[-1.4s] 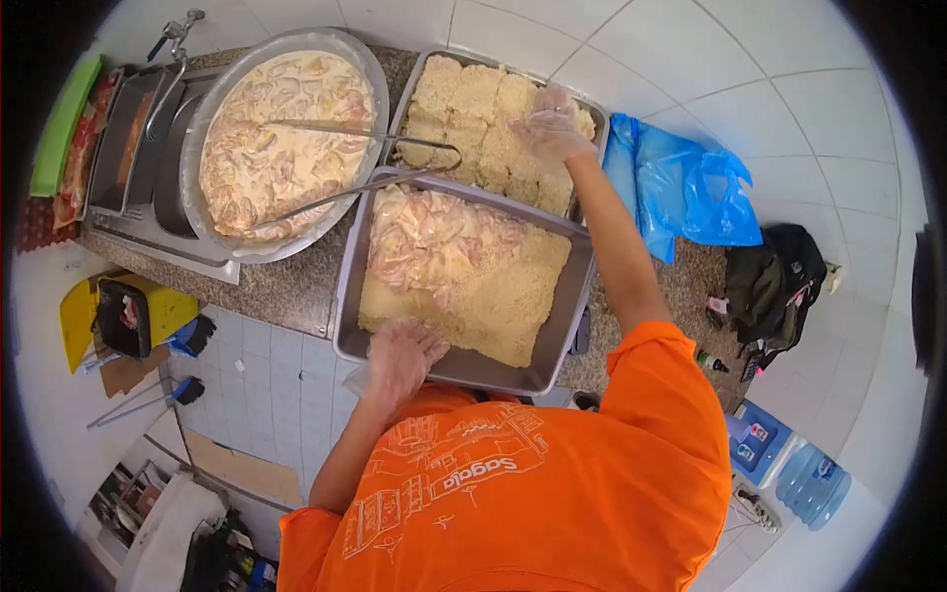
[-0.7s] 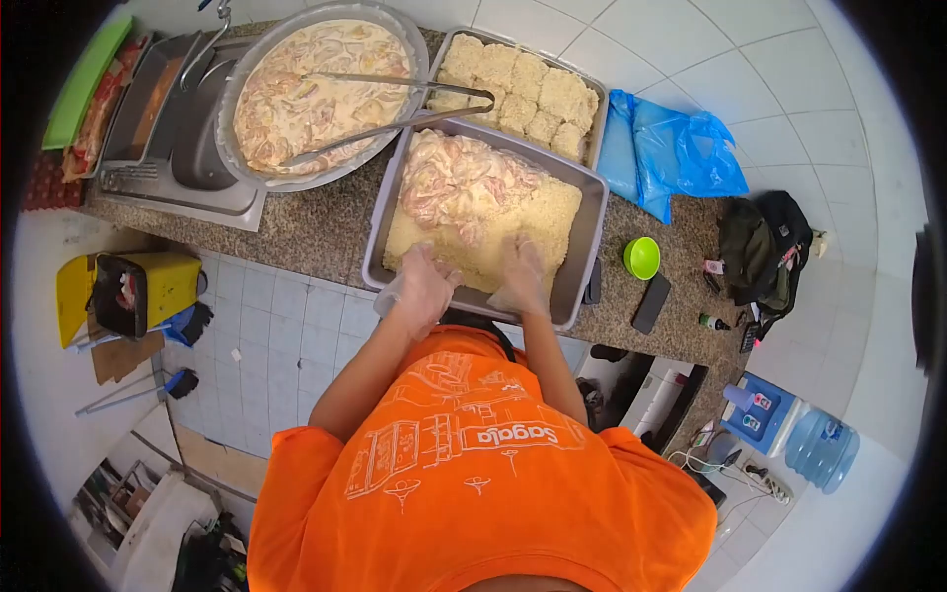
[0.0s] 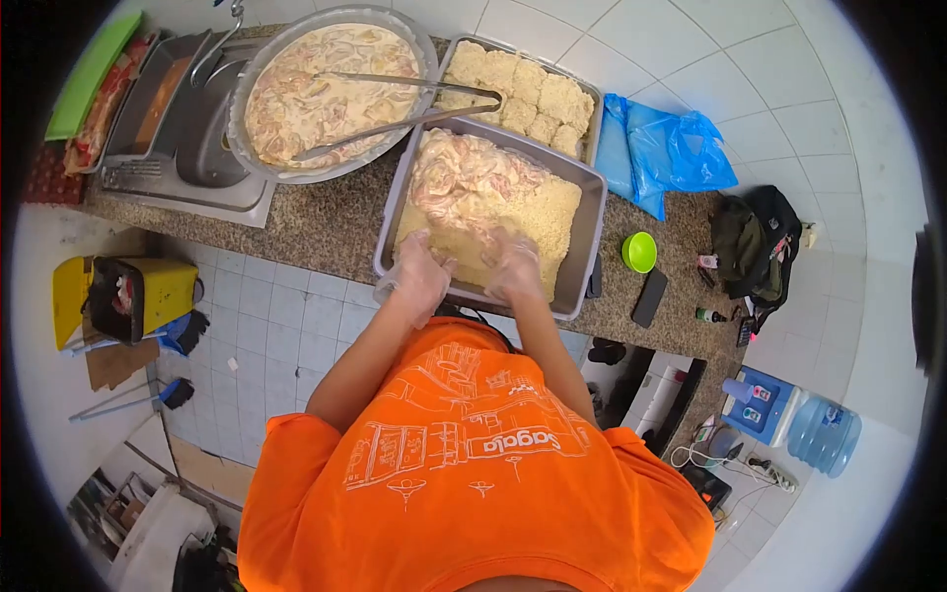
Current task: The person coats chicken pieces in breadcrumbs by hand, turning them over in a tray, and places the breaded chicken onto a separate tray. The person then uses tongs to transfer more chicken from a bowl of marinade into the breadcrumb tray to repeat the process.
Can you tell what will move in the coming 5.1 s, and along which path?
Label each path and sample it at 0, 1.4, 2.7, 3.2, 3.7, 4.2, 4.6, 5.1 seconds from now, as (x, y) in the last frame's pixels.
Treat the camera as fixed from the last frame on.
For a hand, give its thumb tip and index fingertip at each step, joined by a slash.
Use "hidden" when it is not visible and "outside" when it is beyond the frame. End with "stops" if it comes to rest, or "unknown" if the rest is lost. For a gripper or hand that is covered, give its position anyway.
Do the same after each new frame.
chicken piece: (485, 232) (545, 245) (535, 240) (536, 237) (529, 236) (536, 231) (524, 232) (561, 205)
left hand: (421, 227)/(436, 223) (524, 224)/(543, 227) (458, 235)/(466, 239) (527, 244)/(540, 250) (470, 222)/(486, 221) (448, 232)/(460, 238) stops
right hand: (483, 252)/(496, 238) (565, 244)/(567, 237) (547, 235)/(557, 229) (533, 269)/(539, 265) (531, 244)/(524, 233) (547, 221)/(554, 215) (530, 242)/(550, 226) (578, 191)/(574, 176)

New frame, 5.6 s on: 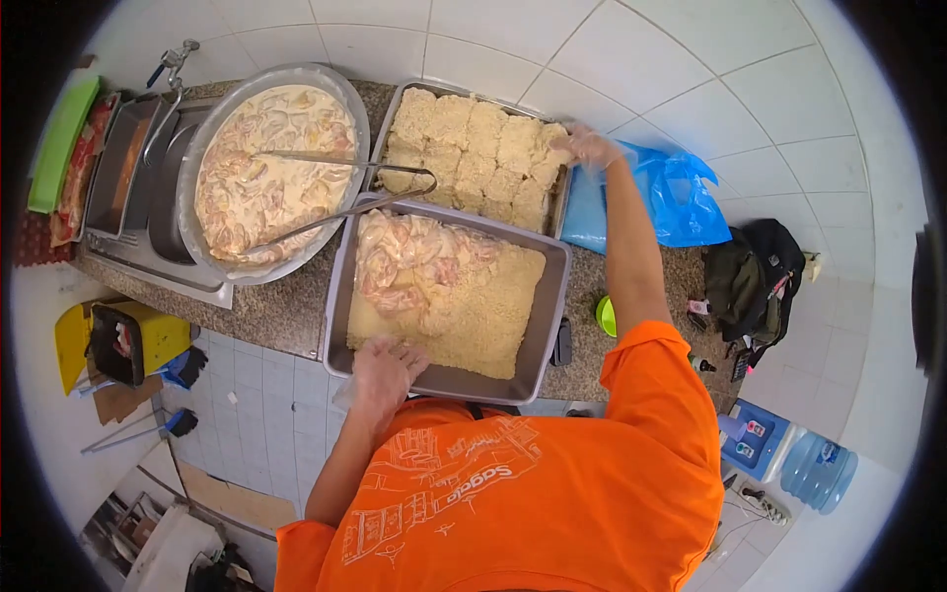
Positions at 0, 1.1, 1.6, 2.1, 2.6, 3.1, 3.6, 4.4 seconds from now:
chicken piece: hidden (436, 322) (433, 323) (478, 312) (476, 332) (483, 312) (476, 333) (480, 325)
left hand: (381, 333)/(404, 331) (380, 325)/(394, 321) (372, 331)/(385, 323) (393, 322)/(405, 314) (449, 312)/(468, 311) (389, 329)/(413, 319) (392, 326)/(408, 318) (418, 321)/(443, 314)
right hand: (552, 133)/(554, 127) (491, 304)/(496, 309) (442, 304)/(462, 303) (503, 318)/(511, 311) (500, 332)/(517, 314) (495, 297)/(506, 299) (481, 337)/(503, 315) (484, 318)/(487, 302)

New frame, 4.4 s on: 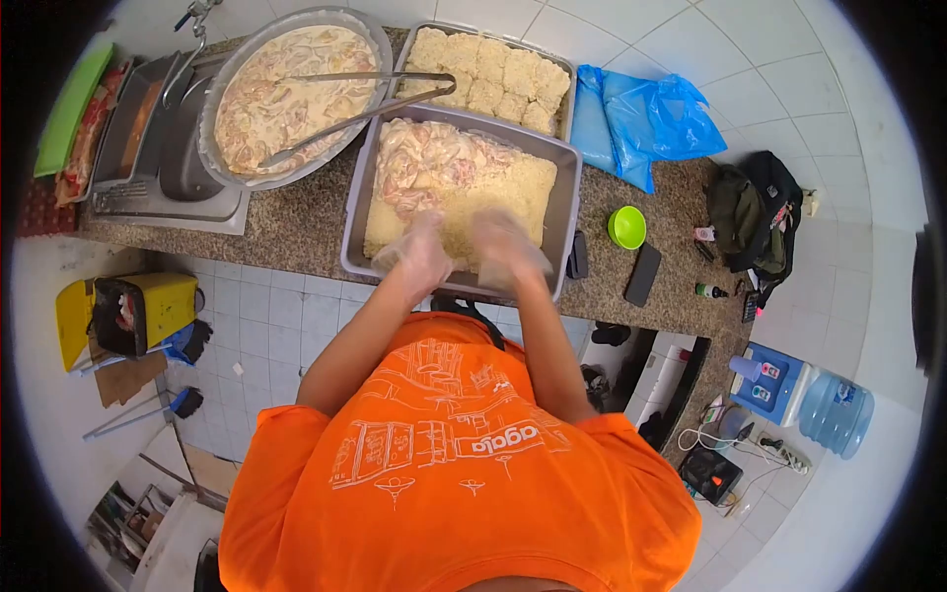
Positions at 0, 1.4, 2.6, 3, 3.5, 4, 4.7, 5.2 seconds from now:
chicken piece: (500, 219) (509, 217) (429, 70) (425, 47) (425, 47) (425, 47) hidden hidden
chicken piece: hidden hidden hidden hidden hidden (498, 170) (510, 177) (506, 214)
left hand: (441, 209)/(464, 207) (412, 220)/(425, 228) (402, 222)/(423, 220) (405, 222)/(427, 220) (400, 220)/(420, 225) (399, 220)/(419, 224) (398, 223)/(417, 224) (420, 215)/(427, 213)
right hand: (503, 215)/(505, 200) (499, 226)/(518, 208) (433, 79)/(416, 67) (417, 58)/(428, 48) (529, 142)/(532, 151) (496, 194)/(493, 194) (497, 182)/(508, 184) (521, 211)/(530, 211)

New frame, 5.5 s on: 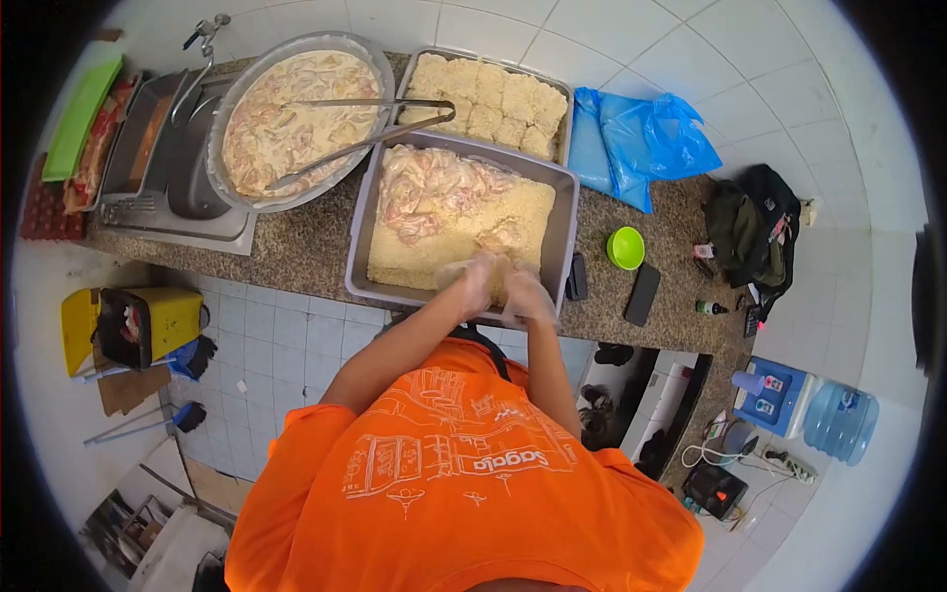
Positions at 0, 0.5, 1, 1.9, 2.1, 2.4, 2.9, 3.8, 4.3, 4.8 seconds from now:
chicken piece: (502, 237) (500, 239) (510, 240) (511, 245) (510, 243) (508, 236) (508, 234) (506, 241) (509, 102) (466, 90)
left hand: (497, 249)/(516, 253) (440, 240)/(462, 237) (423, 247)/(434, 253) (483, 227)/(502, 227) (439, 230)/(458, 228) (426, 250)/(439, 249) (424, 250)/(434, 253) (425, 250)/(436, 254) (421, 253)/(434, 261) (417, 251)/(432, 257)
right hand: (510, 273)/(508, 270) (493, 240)/(493, 225) (500, 238)/(509, 230) (536, 233)/(529, 235) (505, 238)/(506, 231) (505, 242)/(496, 230) (518, 215)/(524, 214) (507, 233)/(521, 216) (508, 91)/(505, 81) (460, 102)/(465, 87)

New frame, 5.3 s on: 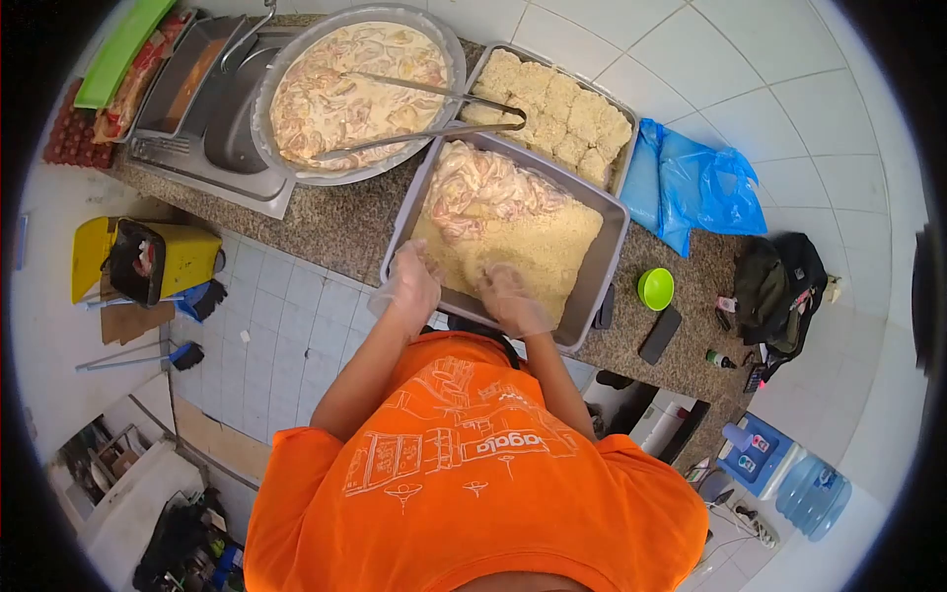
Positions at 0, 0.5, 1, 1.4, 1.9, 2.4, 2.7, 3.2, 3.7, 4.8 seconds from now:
chicken piece: (460, 225) (457, 227) (492, 251) (524, 280) (522, 261) (526, 271) (525, 264) (531, 260) (537, 267) (540, 264)
left hand: (423, 236)/(431, 234) (419, 241)/(429, 234) (421, 240)/(428, 236) (430, 239)/(431, 234) (469, 236)/(470, 238) (501, 247)/(528, 248) (456, 241)/(480, 238) (435, 248)/(447, 250) (444, 242)/(454, 250) (454, 245)/(473, 250)
right hand: (490, 271)/(493, 262) (458, 224)/(465, 234) (509, 241)/(519, 238) (524, 273)/(531, 264) (559, 275)/(568, 274) (552, 275)/(552, 260) (503, 268)/(501, 265) (553, 256)/(555, 246) (547, 270)/(559, 255) (545, 263)/(544, 249)

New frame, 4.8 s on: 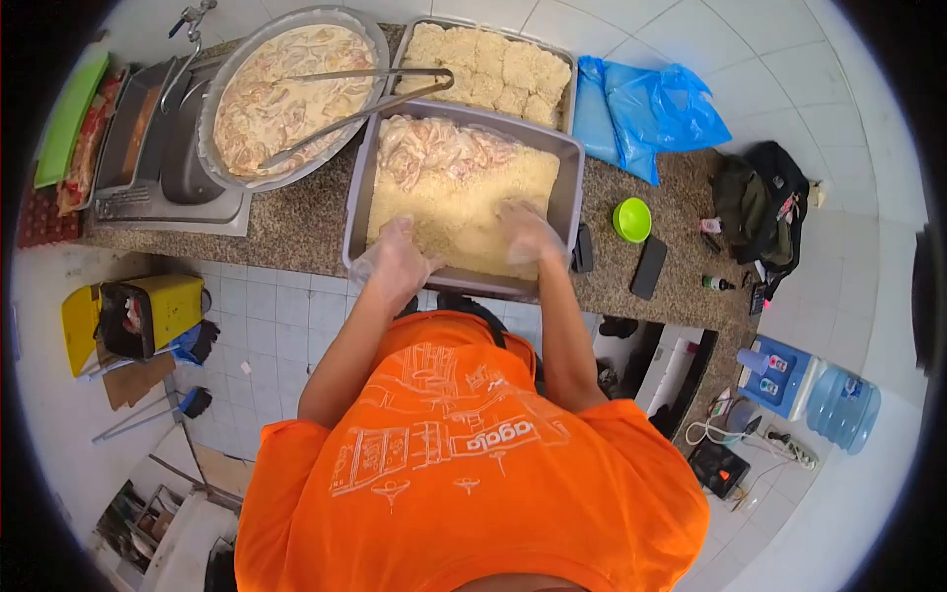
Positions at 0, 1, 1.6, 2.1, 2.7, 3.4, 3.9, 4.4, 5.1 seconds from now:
chicken piece: (506, 219) (518, 216) (495, 213) (492, 217) (493, 223) (514, 211) (510, 69) (490, 53) (490, 53)
left hand: (407, 213)/(431, 216) (403, 213)/(415, 223) (491, 213)/(508, 225) (403, 206)/(426, 208) (402, 215)/(423, 223) (399, 217)/(419, 226) (396, 218)/(418, 224) (396, 220)/(419, 227) (402, 214)/(419, 220)
right hand: (510, 215)/(506, 203) (525, 205)/(535, 199) (506, 234)/(504, 234) (485, 224)/(489, 209) (516, 232)/(519, 222) (519, 205)/(518, 187) (522, 54)/(514, 45) (486, 90)/(484, 84) (493, 205)/(499, 206)

